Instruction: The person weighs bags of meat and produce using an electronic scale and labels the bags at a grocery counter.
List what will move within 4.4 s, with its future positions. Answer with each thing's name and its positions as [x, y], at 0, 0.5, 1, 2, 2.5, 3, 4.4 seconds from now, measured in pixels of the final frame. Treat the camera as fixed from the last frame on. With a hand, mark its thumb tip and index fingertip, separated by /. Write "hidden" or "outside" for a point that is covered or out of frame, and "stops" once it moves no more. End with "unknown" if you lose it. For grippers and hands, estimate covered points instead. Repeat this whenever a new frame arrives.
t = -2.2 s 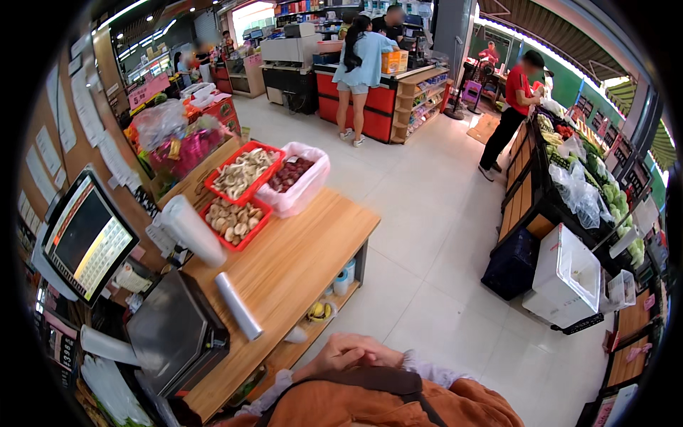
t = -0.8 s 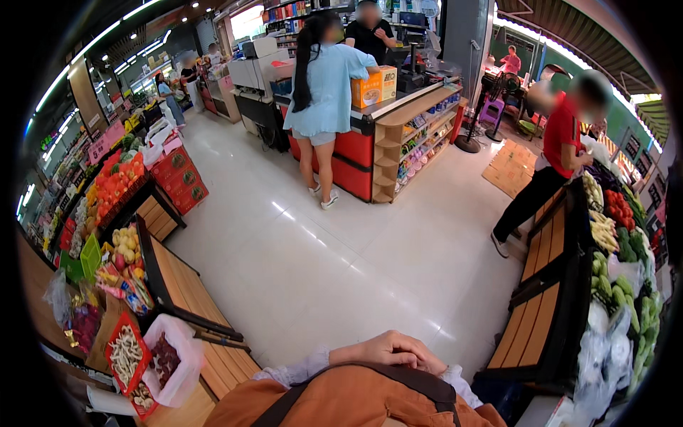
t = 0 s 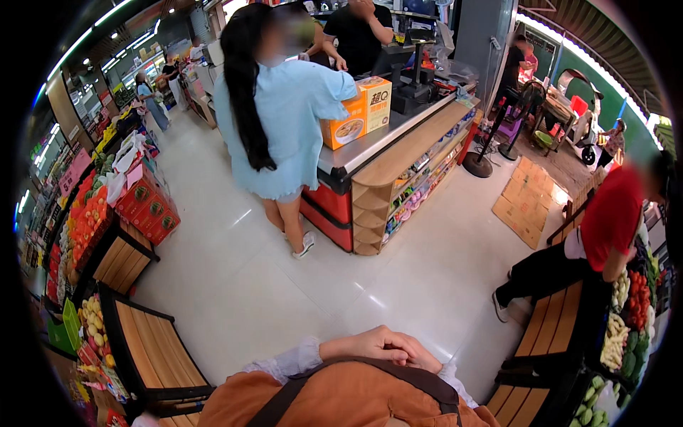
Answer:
left hand: [403, 356]/[414, 356] [462, 226]/[467, 225] [444, 161]/[448, 162] [435, 120]/[439, 127] [432, 124]/[435, 132] [431, 123]/[434, 131] [441, 179]/[438, 180]
right hand: [391, 341]/[383, 343] [444, 227]/[438, 231] [429, 170]/[424, 174] [426, 134]/[431, 144] [422, 148]/[429, 157] [419, 153]/[427, 159] [429, 205]/[439, 199]

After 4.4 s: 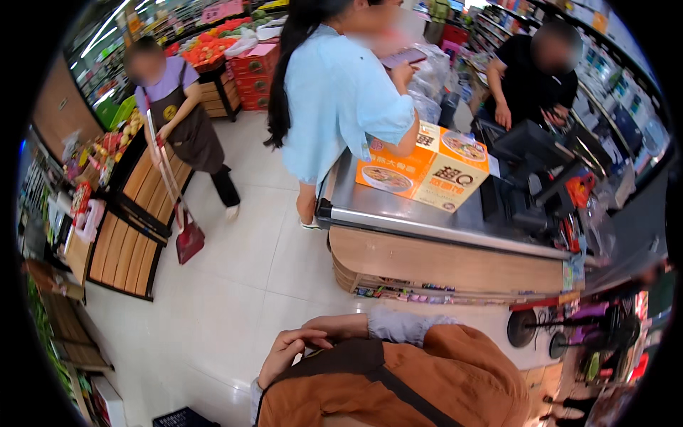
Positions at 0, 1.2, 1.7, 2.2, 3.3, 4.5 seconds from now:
left hand: [302, 342]/[323, 336] [260, 337]/[283, 333] [292, 304]/[313, 300] [313, 277]/[329, 278] [173, 297]/[195, 295] [105, 250]/[112, 243]
right hand: [301, 335]/[314, 345] [269, 331]/[269, 343] [291, 306]/[294, 319] [306, 287]/[310, 298] [192, 301]/[194, 311] [121, 263]/[126, 254]

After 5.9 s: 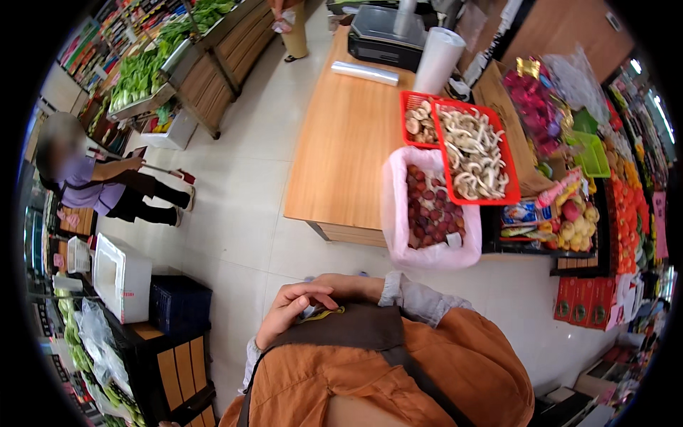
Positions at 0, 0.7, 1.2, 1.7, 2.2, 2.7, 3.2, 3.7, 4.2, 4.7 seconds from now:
dark brown wiping cloth: hidden [351, 18] [351, 18] [351, 18] [351, 18] [351, 18] [358, 27] [353, 17] outside [369, 15]
left hand: [306, 299]/[329, 292] [188, 209]/[205, 205] [162, 172]/[181, 172] [194, 90]/[211, 95] [258, 46]/[266, 55] [339, 28]/[341, 30] [358, 30]/[361, 21] [353, 12]/[355, 12] outside [359, 23]/[370, 17]
right hand: [304, 295]/[311, 306] [211, 223]/[212, 231] [181, 186]/[183, 196] [207, 114]/[207, 122] [266, 69]/[261, 77] [310, 42]/[303, 45] [327, 36]/[319, 37] [337, 37]/[328, 40] [335, 39]/[328, 41] [339, 34]/[333, 36]

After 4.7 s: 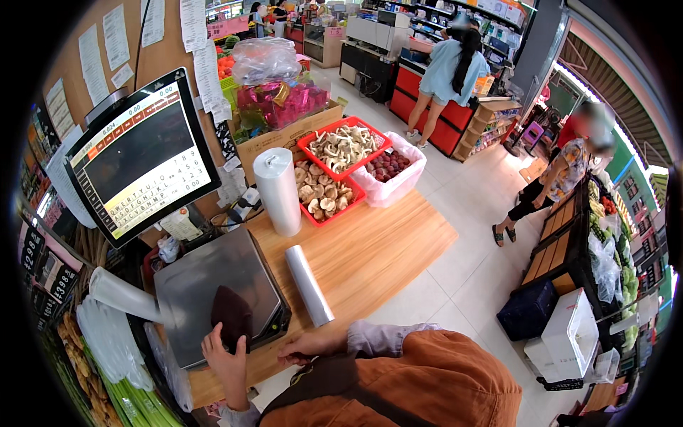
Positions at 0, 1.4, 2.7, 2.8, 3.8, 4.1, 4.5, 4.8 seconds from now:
dark brown wiping cloth: [232, 315] [228, 329] [176, 280] [168, 286] [342, 268] [343, 238] [320, 280] [320, 280]
left hand: [239, 339]/[219, 327] [223, 384]/[221, 381] [221, 421]/[222, 419] [222, 423]/[223, 420] [216, 384]/[217, 381] [213, 389]/[216, 387] [222, 390]/[225, 389] [221, 393]/[224, 391]
right hand: [277, 353]/[282, 363] [251, 345]/[233, 329] [179, 273]/[168, 256] [176, 279]/[164, 263] [346, 262]/[335, 246] [356, 249]/[345, 232] [297, 293]/[292, 289] [277, 324]/[266, 314]

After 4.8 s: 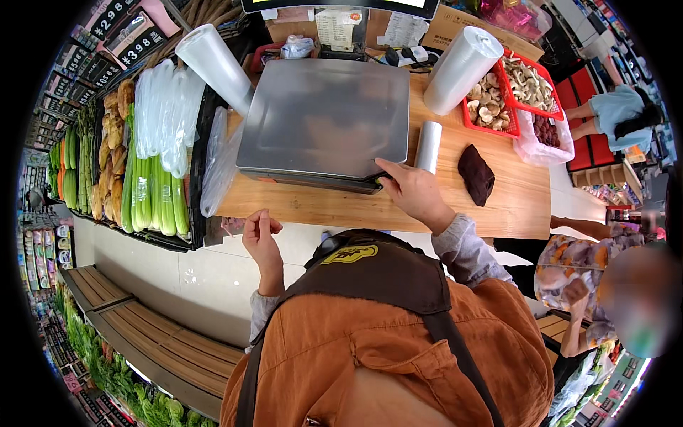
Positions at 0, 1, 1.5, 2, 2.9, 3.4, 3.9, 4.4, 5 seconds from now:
left hand: [263, 214]/[267, 214] [274, 206]/[279, 210] [263, 212]/[268, 215] [257, 220]/[261, 226] [279, 229]/[285, 231] [289, 212]/[297, 214] [290, 218]/[299, 220] [296, 221]/[303, 229] [297, 220]/[303, 229]
right hand: [385, 180]/[381, 163] [409, 197]/[415, 202] [397, 177]/[402, 180] [391, 124]/[390, 123] [324, 17]/[334, 13] outside [379, 6]/outside [417, 190]/[420, 182] [382, 205]/[385, 205]

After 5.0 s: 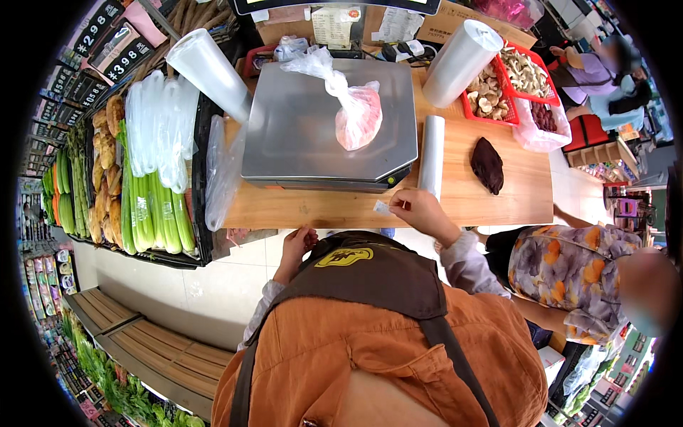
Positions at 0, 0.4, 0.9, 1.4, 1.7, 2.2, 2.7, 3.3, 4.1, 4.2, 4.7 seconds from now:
dark brown wiping cloth: [487, 165] [487, 165] [487, 165] [487, 165] [487, 165] [487, 165] [487, 165] [487, 165] [476, 153] stops
knotted clear plastic bag of meat: [356, 113] [356, 113] [356, 113] [350, 115] [347, 120] [372, 106] [495, 137] [608, 207] [608, 207] [608, 207] hidden
white price label sticker: [382, 207] [368, 122] [363, 121] [356, 123] [353, 129] [379, 115] hidden hidden hidden hidden hidden
left hand: [305, 225]/[312, 232] [305, 225]/[312, 231] [306, 227]/[313, 230] [302, 229]/[310, 232] [303, 229]/[309, 232] [310, 224]/[315, 227] [317, 220]/[322, 227] [311, 222]/[316, 229] [316, 211]/[319, 220] stops
right hand: [395, 203]/[397, 203] [378, 125]/[384, 117] [370, 122]/[379, 107] [369, 124]/[373, 109] [334, 100]/[345, 79] [388, 82]/[397, 77] [526, 119]/[534, 121] [532, 140]/[537, 139] [473, 170]/[486, 159] stops

